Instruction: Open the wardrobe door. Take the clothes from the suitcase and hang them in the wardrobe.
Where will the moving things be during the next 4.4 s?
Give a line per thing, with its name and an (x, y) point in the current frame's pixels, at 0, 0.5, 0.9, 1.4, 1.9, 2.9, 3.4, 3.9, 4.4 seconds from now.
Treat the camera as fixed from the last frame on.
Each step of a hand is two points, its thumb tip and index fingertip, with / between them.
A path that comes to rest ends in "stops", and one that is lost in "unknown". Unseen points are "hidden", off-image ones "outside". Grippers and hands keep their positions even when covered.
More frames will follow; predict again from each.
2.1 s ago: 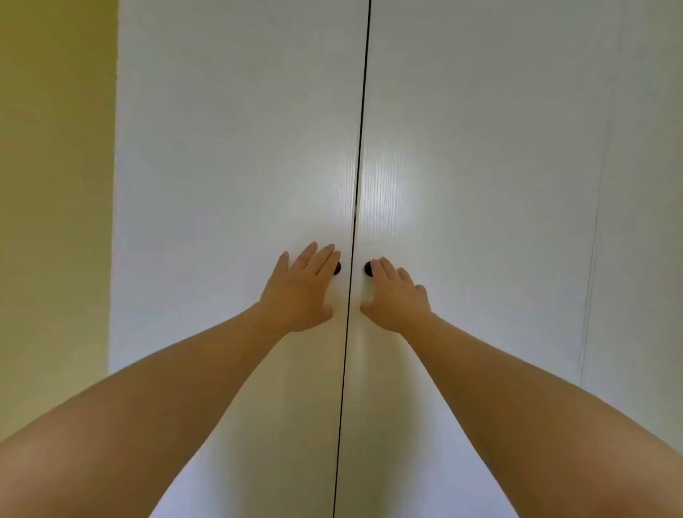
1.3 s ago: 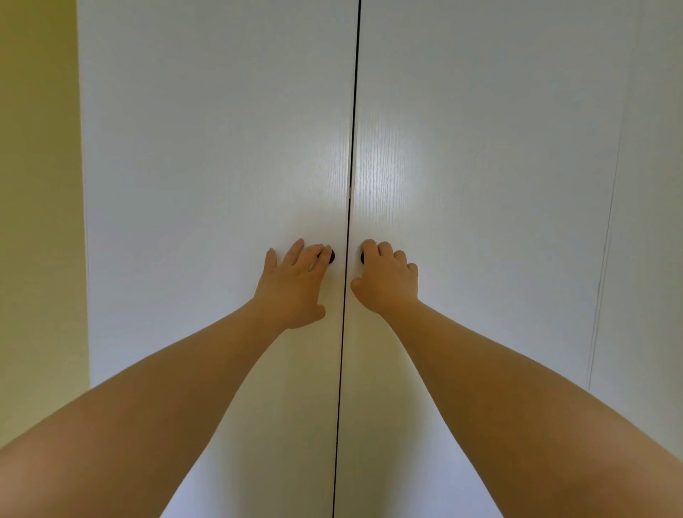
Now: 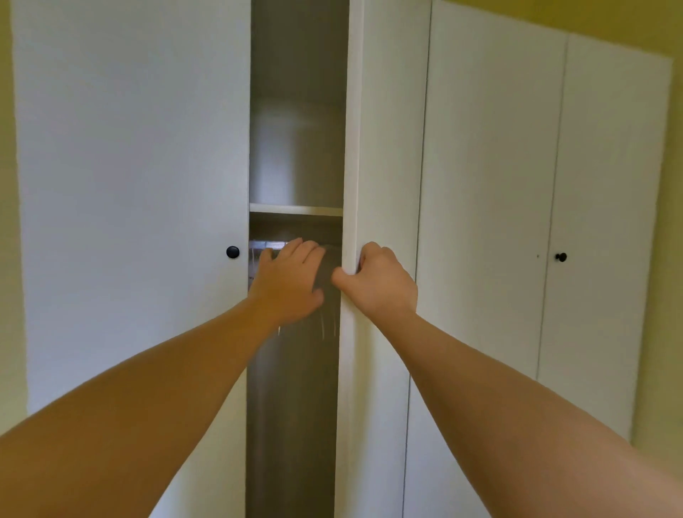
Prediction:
white wardrobe door: (382, 256) (468, 274) (485, 257) (485, 257) (485, 257) hidden hidden hidden hidden
white wardrobe door: (133, 256) (133, 256) (133, 256) (133, 256) (158, 261) (37, 275) outside outside outside
left hand: (323, 281)/(322, 241) (429, 292)/(427, 238) (401, 284)/(404, 241) (288, 285)/(287, 284) (243, 313)/(253, 296) (59, 368)/(71, 352) outside outside unknown
right hand: (337, 263)/(357, 261) (506, 274)/(523, 272) (439, 266)/(439, 248) (328, 284)/(330, 290) (305, 311)/(311, 303) (62, 329)/(45, 339) outside outside unknown

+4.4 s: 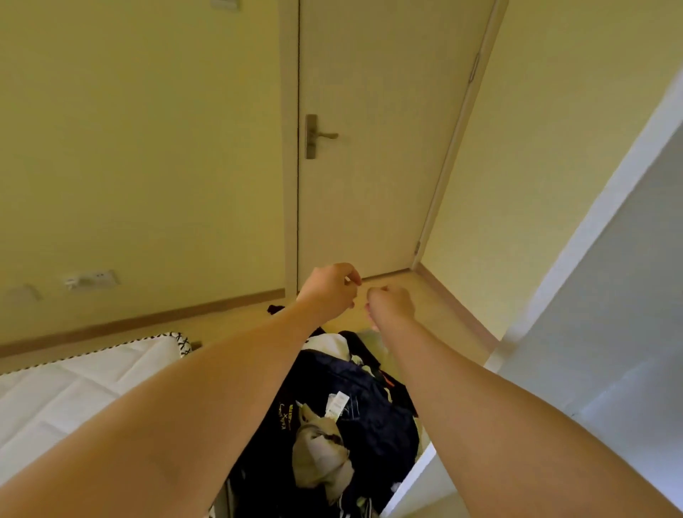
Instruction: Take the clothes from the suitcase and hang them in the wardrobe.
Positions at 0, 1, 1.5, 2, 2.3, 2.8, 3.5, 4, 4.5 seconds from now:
beige hooded jacket: (320, 454) (320, 454) (330, 458) (327, 451) (321, 437) (314, 392) (346, 366) (414, 355) (586, 393)
left hand: (347, 282)/(359, 284) (294, 395)/(301, 398) (317, 440)/(322, 406) (312, 427)/(317, 421) (311, 402)/(317, 392) (317, 356)/(319, 350) (366, 314)/(365, 290) (380, 202)/(399, 187) (663, 218)/(682, 223)
right hand: (372, 297)/(367, 297) (333, 405)/(332, 401) (343, 442)/(340, 442) (345, 434)/(341, 433) (316, 419)/(319, 410) (336, 361)/(338, 357) (402, 261)/(396, 253) (446, 258)/(447, 244) outside

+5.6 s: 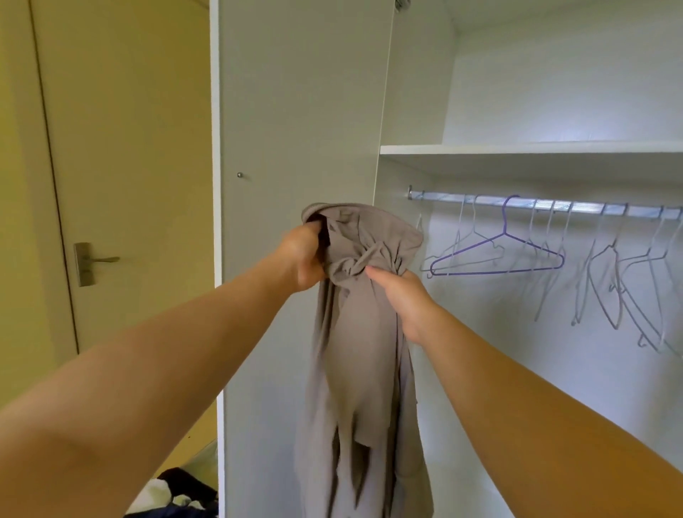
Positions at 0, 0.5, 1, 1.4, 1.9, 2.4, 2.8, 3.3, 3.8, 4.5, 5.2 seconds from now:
beige hooded jacket: (361, 363) (339, 379) (323, 375) (343, 369) (361, 351) (338, 346) (344, 353) (381, 346) (384, 356) (399, 329) (374, 302)
left hand: (328, 224)/(350, 222) (316, 276)/(323, 274) (308, 229)/(324, 219) (357, 295)/(352, 294) (326, 203)/(338, 197) (369, 169)/(365, 153) (335, 317)/(328, 309) (353, 233)/(353, 244) (407, 228)/(392, 228) (381, 234)/(385, 239) (378, 216)/(382, 223)
right hand: (366, 266)/(367, 263) (370, 246)/(372, 251) (322, 273)/(332, 277) (376, 237)/(374, 232) (371, 253)/(372, 260) (352, 263)/(354, 262) (376, 219)/(378, 225) (414, 227)/(426, 243) (394, 251)/(397, 249) (429, 240)/(428, 249) (413, 253)/(413, 257)

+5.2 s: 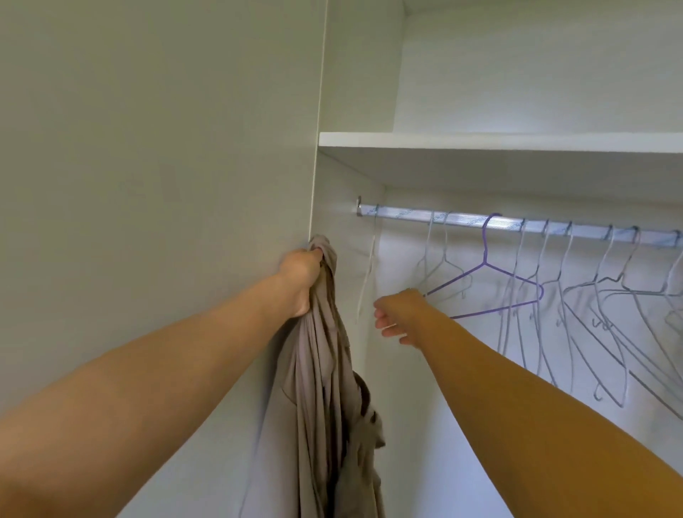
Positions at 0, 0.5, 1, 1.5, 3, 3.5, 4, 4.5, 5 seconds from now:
beige hooded jacket: (318, 401) (335, 368) (343, 372) (332, 377) (337, 370) (339, 383) (341, 410) (373, 431) (424, 516)
white hanger with notched shoulders and small hooks: (445, 278) (445, 278) (445, 278) (445, 278) (445, 278) (463, 284) (451, 280) (478, 281) (612, 449)
thin white wire hanger: (424, 267) (422, 280) (402, 281) (383, 269) (394, 277) stops
left hand: (319, 250)/(326, 258) (344, 232)/(350, 238) (345, 241)/(348, 248) (333, 242)/(337, 248) (347, 264)/(350, 275) (348, 268)/(349, 279) (361, 275)/(363, 285) (387, 280)/(384, 290) (410, 285)/(402, 296)
right hand: (377, 307)/(376, 313) (414, 299)/(431, 293) (393, 287)/(399, 282) (376, 253)/(380, 256) (379, 285)/(375, 289) (412, 287)/(419, 291) (440, 285)/(439, 281) (503, 323)/(506, 339) (645, 349)/(626, 399)

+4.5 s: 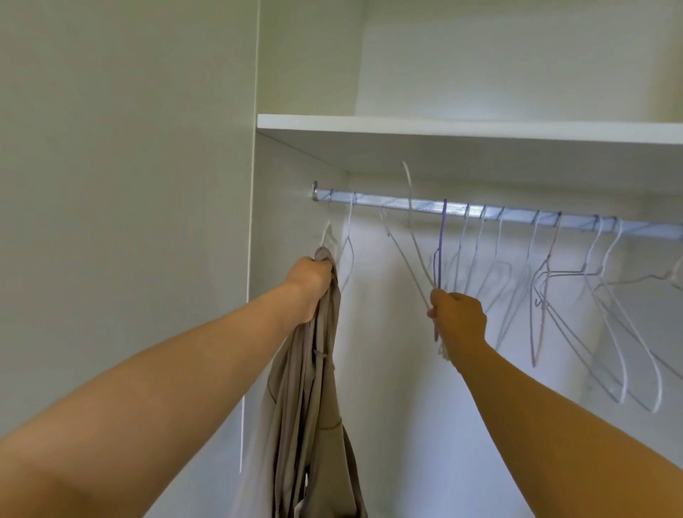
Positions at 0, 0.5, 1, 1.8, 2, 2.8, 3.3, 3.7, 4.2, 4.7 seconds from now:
beige hooded jacket: (307, 401) (341, 471) (319, 491) (293, 458) (326, 453) (343, 442) (320, 418) (316, 436) (312, 436) (330, 460)
white hanger with notched shoulders and small hooks: (420, 262) (554, 428) (514, 396) (432, 394) (428, 405) (414, 292) (394, 237) (362, 259) (350, 262) (371, 361)
left hand: (325, 259)/(326, 269) (334, 261)/(333, 273) (305, 257)/(325, 277) (350, 259)/(363, 267) (393, 264)/(409, 266) (384, 264)/(379, 236) (363, 210)/(366, 199) (317, 213)/(292, 240) (316, 220)/(280, 242) (337, 303)/(292, 300)
right hand: (432, 299)/(432, 313) (543, 318)/(524, 362) (517, 323)/(538, 360) (405, 318)/(400, 311) (393, 323)/(400, 331) (474, 304)/(483, 307) (413, 390)/(409, 385) (413, 363)/(438, 372) (457, 403)/(475, 400) (514, 325)/(504, 333)

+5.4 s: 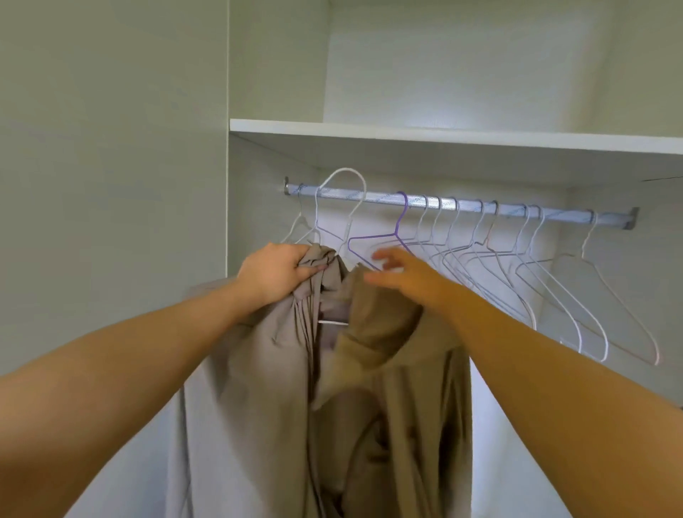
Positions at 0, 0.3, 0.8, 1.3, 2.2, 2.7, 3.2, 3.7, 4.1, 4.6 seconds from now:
beige hooded jacket: (326, 395) (344, 399) (354, 396) (355, 405) (356, 411) (352, 403) (331, 412) (344, 418) (379, 418) (426, 407)
white hanger with notched shoulders and small hooks: (337, 283) (359, 302) (373, 320) (371, 344) (378, 310) (362, 298) (363, 332) (342, 310) (380, 309) (418, 322)
left hand: (325, 260)/(309, 274) (324, 257)/(317, 269) (294, 239)/(283, 256) (266, 236)/(262, 244) (328, 289)/(326, 282) (334, 276)/(312, 291) (342, 311)/(306, 311) (303, 263)/(302, 270) (349, 289)/(352, 294) (320, 295)/(337, 295)
right hand: (363, 265)/(363, 261) (376, 294)/(395, 316) (391, 294)/(415, 325) (399, 302)/(424, 335) (392, 276)/(412, 311) (440, 287)/(463, 270) (393, 243)/(394, 227) (373, 292)/(379, 316) (409, 291)/(417, 318) (444, 318)/(441, 326)

